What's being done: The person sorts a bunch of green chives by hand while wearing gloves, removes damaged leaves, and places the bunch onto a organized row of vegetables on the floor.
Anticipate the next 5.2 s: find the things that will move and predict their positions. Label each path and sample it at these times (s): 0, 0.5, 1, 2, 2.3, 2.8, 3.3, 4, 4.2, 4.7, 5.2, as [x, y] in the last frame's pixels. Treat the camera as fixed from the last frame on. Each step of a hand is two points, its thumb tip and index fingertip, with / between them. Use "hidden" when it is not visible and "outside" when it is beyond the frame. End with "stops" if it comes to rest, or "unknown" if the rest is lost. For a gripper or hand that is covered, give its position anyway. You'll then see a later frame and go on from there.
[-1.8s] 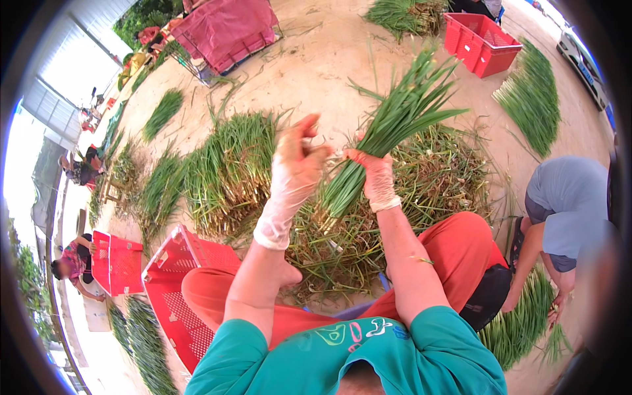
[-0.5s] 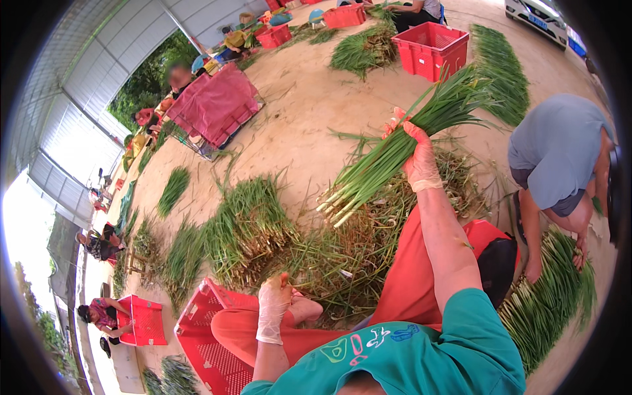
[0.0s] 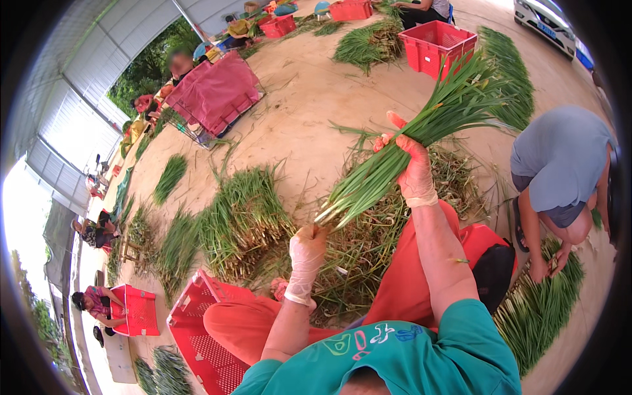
bunch of green chives: [405, 148] [394, 156] [403, 159] [394, 170] [400, 180] [396, 179] [404, 171] [402, 172] [401, 183] [397, 180] [394, 170]
left hand: [323, 229]/[318, 234] [325, 224]/[320, 217] [309, 232]/[314, 235] [276, 225]/[284, 228] [336, 254]/[338, 240] [340, 268]/[340, 264] [317, 264]/[318, 266] [299, 255]/[299, 252] [334, 261]/[341, 245] [335, 267]/[337, 267] [351, 253]/[348, 241]
right hand: [401, 138]/[391, 116] [395, 149]/[376, 125] [404, 158]/[388, 131] [402, 176]/[376, 155] [421, 158]/[400, 139] [410, 174]/[391, 164] [411, 195]/[397, 185] [415, 179]/[400, 170] [423, 163]/[414, 156] [409, 176]/[398, 170] [401, 191]/[387, 183]

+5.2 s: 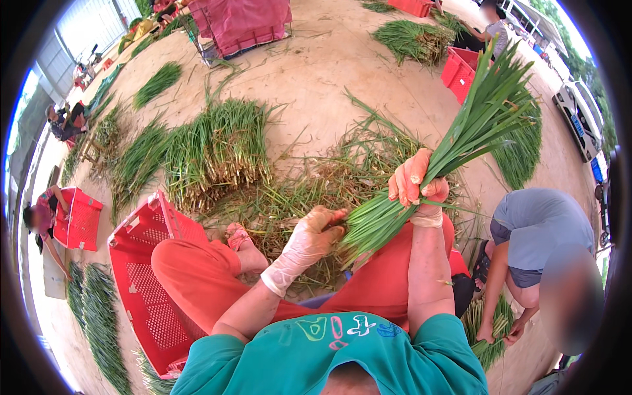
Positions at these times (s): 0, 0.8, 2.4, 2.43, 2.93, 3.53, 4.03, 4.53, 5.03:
bunch of green chives: [433, 170] [427, 188] [425, 182] [426, 182] [422, 174] [412, 171] [407, 171] [405, 165] [408, 164]
left hand: [337, 229]/[338, 215] [333, 234]/[344, 214] [252, 196]/[257, 190] [252, 201]/[257, 193] [296, 232]/[293, 229] [318, 226]/[316, 223] [311, 241]/[312, 246] [316, 228]/[316, 234] [303, 216]/[308, 217]
right hand: [430, 193]/[419, 179] [468, 174]/[461, 162] [458, 164]/[446, 151] [460, 164]/[448, 150] [451, 154]/[443, 143] [433, 146]/[425, 140] [418, 145]/[413, 142] [408, 144]/[407, 143] [413, 142]/[416, 142]

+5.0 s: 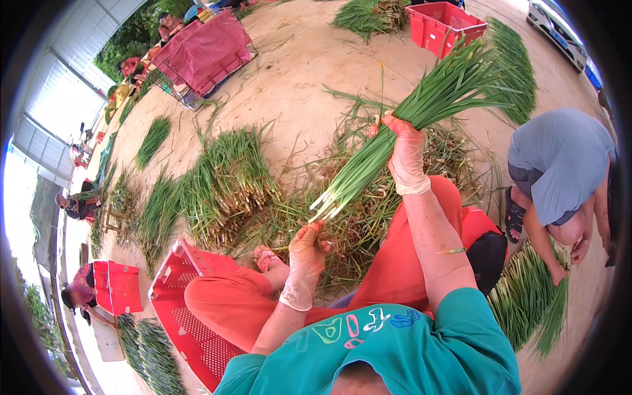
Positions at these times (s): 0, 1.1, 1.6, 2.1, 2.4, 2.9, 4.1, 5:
bunch of green chives: [390, 140] [376, 141] [385, 135] [369, 147] [377, 142] [371, 140] [365, 144] [365, 146]
left hand: [311, 222]/[316, 222] [321, 210]/[325, 212] [312, 243]/[313, 244] [326, 211]/[329, 211] [307, 237]/[312, 240] [318, 207]/[316, 208] [311, 214]/[322, 220] [314, 280]/[310, 281]
right hand: [388, 117]/[391, 116] [364, 130]/[371, 126] [378, 118]/[384, 114] [373, 125]/[369, 127] [385, 120]/[385, 119] [359, 132]/[366, 127] [380, 119]/[376, 119] [383, 117]/[378, 117]

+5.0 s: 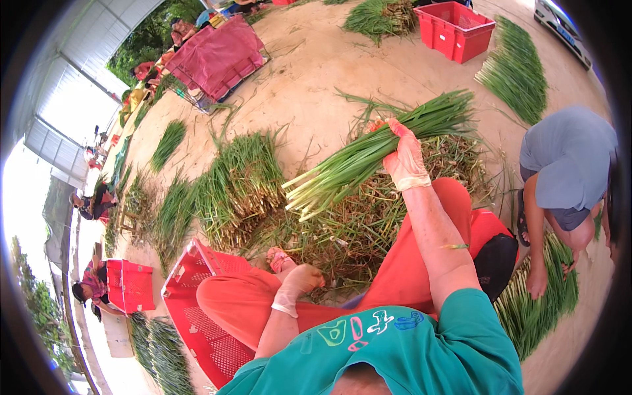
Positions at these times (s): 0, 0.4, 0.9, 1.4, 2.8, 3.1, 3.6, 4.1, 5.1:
bunch of green chives: [375, 148] [361, 155] [368, 149] [357, 165] [405, 158] [374, 156] [347, 162] [297, 200] [327, 197]
left hand: [325, 281]/[321, 282] [337, 200]/[337, 193] [356, 276]/[360, 266] [287, 224]/[301, 206] [327, 251]/[328, 245] [349, 218]/[350, 210] [369, 219]/[351, 185] [316, 206]/[324, 202] [333, 212]/[333, 200]
right hand: [392, 120]/[387, 120] [377, 127]/[372, 127] [390, 120]/[385, 119] [383, 122]/[373, 124] [420, 128]/[403, 121] [375, 141]/[356, 140] [335, 161]/[334, 159] [338, 221]/[347, 172] [347, 248]/[343, 237]

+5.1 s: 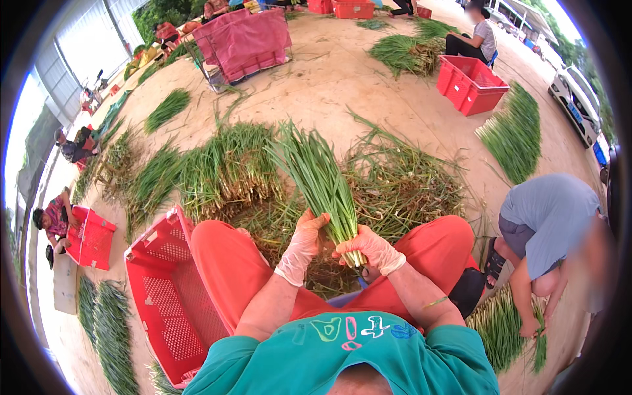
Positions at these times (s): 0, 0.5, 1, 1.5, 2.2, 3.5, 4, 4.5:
bunch of green chives: [328, 197] [320, 195] [328, 203] [324, 206] [324, 201] [327, 208] [329, 187] [324, 185]
left hand: [328, 213]/[329, 202] [329, 217]/[331, 208] [328, 227]/[326, 222] [341, 228]/[336, 228] [328, 219]/[325, 219] [194, 177]/[201, 175] [261, 193]/[264, 190] [275, 165]/[274, 154]
right hand: [339, 248]/[334, 238] [336, 253]/[333, 234] [339, 252]/[332, 235] [334, 252]/[329, 228] [340, 252]/[336, 231] [347, 246]/[343, 234] [361, 239]/[350, 223] [365, 246]/[351, 227]

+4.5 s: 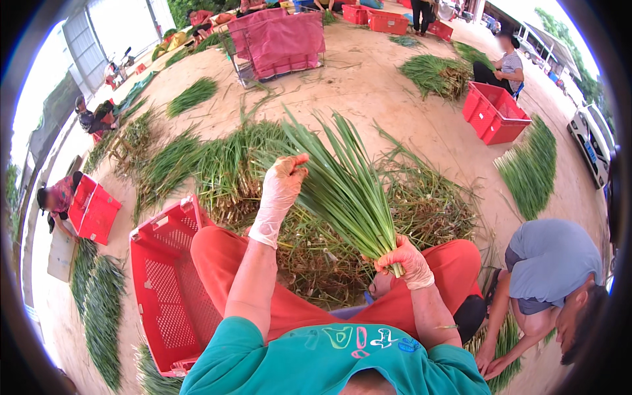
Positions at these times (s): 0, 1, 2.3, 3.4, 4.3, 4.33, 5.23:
bunch of green chives: [351, 197] [349, 202] [365, 199] [340, 204] [343, 194] [343, 190] [365, 191]
left hand: [303, 170]/[303, 159] [325, 198]/[332, 193] [271, 174]/[273, 173] [266, 186]/[268, 180] [333, 237]/[340, 228] [335, 232]/[343, 224] [337, 205]/[345, 208]
right hand: [383, 262]/[371, 241] [380, 264]/[369, 247] [381, 253]/[373, 236] [358, 267]/[352, 249] [347, 235]/[348, 232] [345, 241]/[350, 228] [342, 238]/[335, 239]

